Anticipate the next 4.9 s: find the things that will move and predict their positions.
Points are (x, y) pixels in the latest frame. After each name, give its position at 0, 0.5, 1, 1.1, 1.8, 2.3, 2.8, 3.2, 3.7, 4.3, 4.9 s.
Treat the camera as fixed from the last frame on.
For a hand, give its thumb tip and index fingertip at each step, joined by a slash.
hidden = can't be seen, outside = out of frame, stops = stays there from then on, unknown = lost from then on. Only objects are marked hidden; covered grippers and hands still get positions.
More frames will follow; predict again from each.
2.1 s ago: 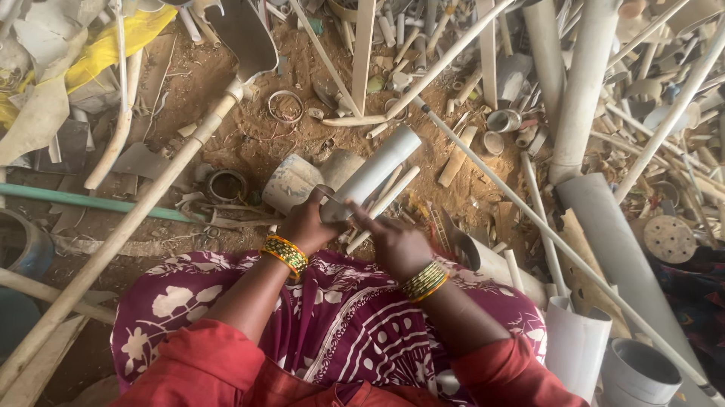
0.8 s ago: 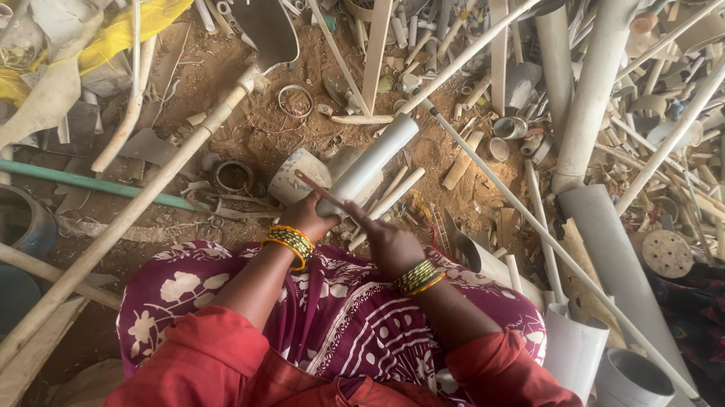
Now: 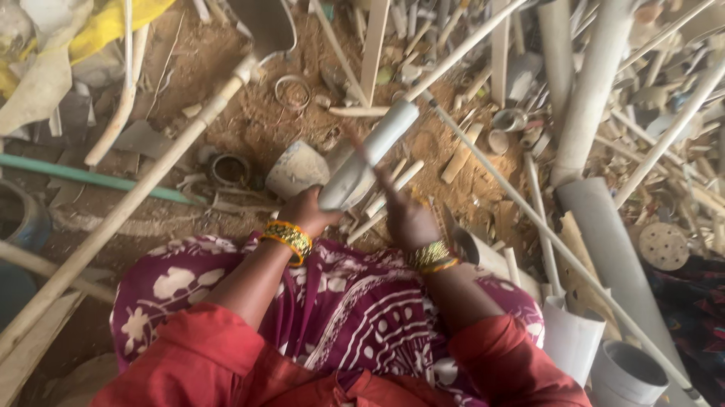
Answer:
grey PVC pipe: (365, 158) (370, 162) (373, 166) (376, 164) (381, 173) (387, 168) (395, 133) (389, 126) (385, 130) (388, 126) (398, 127)
red flat scraping blade: (379, 175) (365, 190) (335, 202) (379, 186) (380, 173) (351, 172) (366, 160) (394, 143) (350, 146) (408, 132) (437, 123)
left hand: (337, 217)/(324, 202) (344, 220)/(329, 199) (340, 225)/(332, 203) (339, 227)/(329, 207) (343, 231)/(337, 192) (341, 226)/(332, 193) (348, 216)/(332, 171) (363, 186)/(340, 157) (359, 180)/(340, 146) (363, 176)/(344, 146) (374, 188)/(357, 166)
right hand: (393, 210)/(382, 180) (374, 207)/(366, 181) (368, 217)/(354, 194) (382, 203)/(372, 178) (387, 206)/(379, 171) (373, 213)/(364, 182) (378, 186)/(371, 156) (399, 174)/(399, 138) (386, 157)/(378, 139) (411, 151)/(405, 116) (428, 170)/(426, 137)

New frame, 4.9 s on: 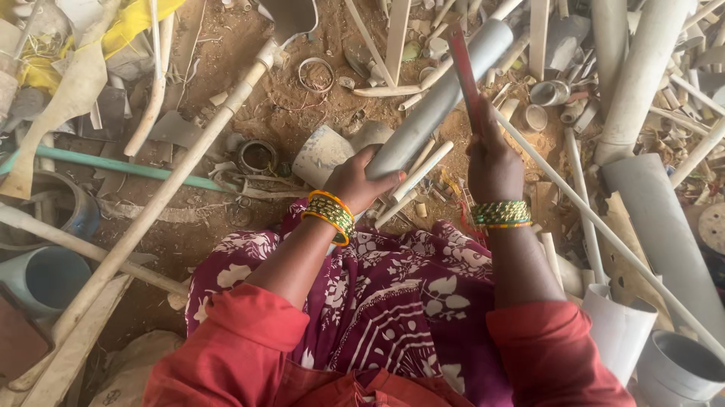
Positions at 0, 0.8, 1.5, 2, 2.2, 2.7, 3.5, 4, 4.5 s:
grey PVC pipe: (431, 111) (437, 125) (440, 119) (436, 122) (449, 123) (361, 133) (449, 166) (414, 150) (445, 113)
red flat scraping blade: (473, 104) (421, 129) (446, 105) (453, 115) (503, 116) (442, 147) (453, 156) (464, 125) (436, 128)
left hand: (403, 178)/(385, 153) (406, 183)/(388, 149) (406, 183)/(391, 147) (404, 184)/(387, 150) (407, 189)/(396, 144) (413, 178)/(405, 169) (374, 185)/(373, 140) (395, 201)/(385, 169) (397, 196)/(390, 146)
right hand: (462, 156)/(461, 120) (433, 156)/(432, 126) (440, 147)/(441, 116) (443, 142)/(448, 118) (476, 124)/(482, 114) (407, 175)/(416, 141) (453, 173)/(454, 151) (471, 138)/(486, 113) (451, 146)/(439, 120)

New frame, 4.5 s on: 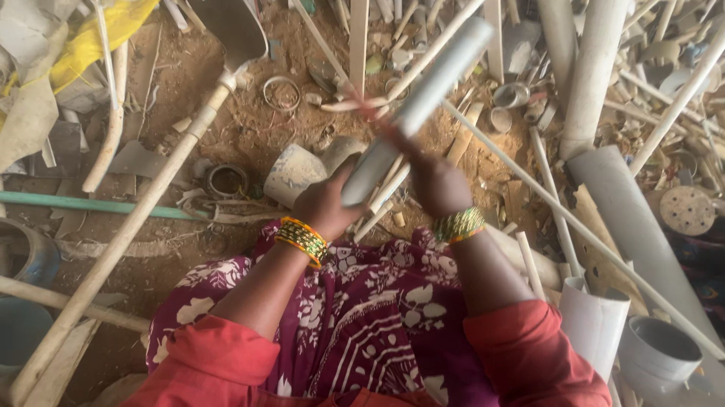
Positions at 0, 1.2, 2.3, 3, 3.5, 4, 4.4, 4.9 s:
grey PVC pipe: (406, 122) (397, 121) (379, 138) (422, 132) (398, 131) (399, 167) (354, 140) (370, 164)
red flat scraping blade: (399, 138) (395, 128) (371, 160) (486, 95) (492, 92) (500, 88) (508, 85) (378, 164)
left hand: (366, 210)/(355, 160) (365, 209)/(351, 164) (364, 218)/(347, 154) (362, 216)/(361, 164) (375, 219)/(368, 158) (376, 237)/(392, 190) (358, 202)/(359, 174) (366, 221)/(367, 178)
right hand: (416, 154)/(400, 129) (407, 152)/(395, 142) (399, 175)/(384, 167) (493, 125)/(482, 91) (441, 142)/(432, 131) (446, 137)/(428, 134) (458, 127)/(457, 101) (399, 173)/(390, 169)

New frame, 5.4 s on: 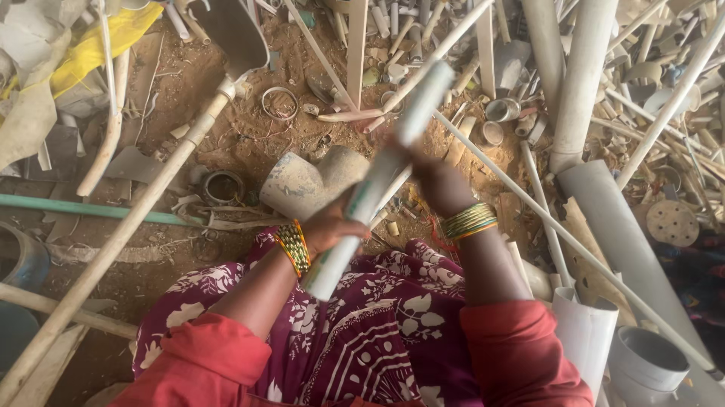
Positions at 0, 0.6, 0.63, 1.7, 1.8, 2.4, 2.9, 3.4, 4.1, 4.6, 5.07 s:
grey PVC pipe: (381, 179) (465, 215) (459, 211) (343, 177) (340, 174) (344, 177) (329, 171) (329, 172) (326, 174) (327, 164) (329, 170)
red flat scraping blade: (402, 153) (447, 103) (446, 105) (420, 110) (369, 145) (426, 92) (354, 160) (385, 107) (370, 123) (369, 112) (333, 169)
left hand: (370, 238)/(377, 188) (381, 266)/(397, 218) (383, 262)/(394, 216) (353, 194)/(344, 140) (348, 192)/(337, 139) (352, 194)/(341, 153) (346, 190)/(335, 158) (334, 199)/(327, 152) (335, 193)/(329, 157) stops
right hand: (420, 169)/(413, 166) (448, 144)/(439, 140) (451, 141)/(442, 137) (427, 137)/(419, 106) (399, 152)/(379, 128) (424, 138)/(413, 104) (377, 160)/(359, 148) (393, 148)/(387, 127) (379, 157)/(370, 125) (382, 153)/(380, 123) (369, 164)/(348, 135)

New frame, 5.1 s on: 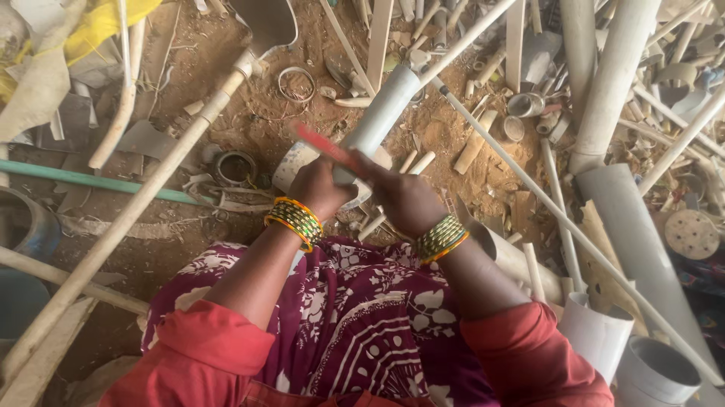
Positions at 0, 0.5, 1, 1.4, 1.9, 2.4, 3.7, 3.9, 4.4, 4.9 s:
grey PVC pipe: (349, 164) (359, 175) (376, 187) (409, 127) (433, 115) outside hidden hidden hidden hidden
red flat scraping blade: (353, 163) (446, 88) (473, 110) (470, 110) (466, 110) hidden (479, 125) (424, 168) (401, 204) (412, 190)
left hand: (355, 186)/(347, 155) (362, 198)/(354, 161) (376, 214)/(372, 174) (378, 201)/(370, 165) (401, 221)/(390, 169) (355, 203)/(355, 181) (374, 204)/(370, 184) (368, 209)/(365, 190) (353, 193)/(354, 170) (347, 176)/(349, 162)
right hand: (390, 160)/(372, 129) (432, 138)/(429, 105) (456, 131)/(469, 105) (426, 151)/(425, 138) (417, 148)/(502, 84) outside (467, 117)/(453, 118) (411, 169)/(406, 176) (386, 213)/(386, 204) (396, 191)/(397, 187)

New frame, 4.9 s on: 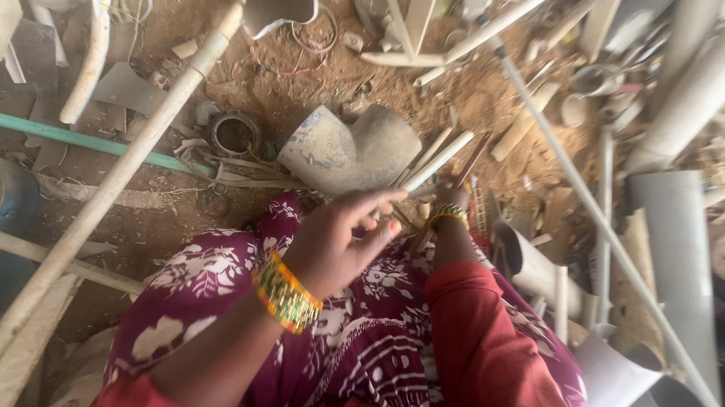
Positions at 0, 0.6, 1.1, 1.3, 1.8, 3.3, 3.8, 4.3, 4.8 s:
red flat scraping blade: (459, 181) (550, 269) (580, 353) (525, 334) (496, 304) (369, 315) (531, 302) (470, 288) (470, 275)
short white pipe piece: (424, 232) (442, 276) (426, 260) (414, 254) (380, 222) (398, 246) (401, 283) (373, 281) (333, 289)
left hand: (398, 225)/(402, 195) (442, 382)/(443, 336) (433, 328)/(440, 311) (408, 333)/(414, 321) (365, 289)/(364, 247) (372, 333)/(382, 267) (370, 346)/(388, 306) (353, 329)/(375, 280) (319, 314)/(359, 292)
right hand: (439, 178)/(441, 172) (497, 269)/(488, 256) (643, 373)/(630, 277) (499, 351)/(535, 272) (494, 320)/(476, 286) (432, 323)/(422, 308) (476, 321)/(571, 308) (443, 324)/(486, 275) (454, 317)/(488, 256)

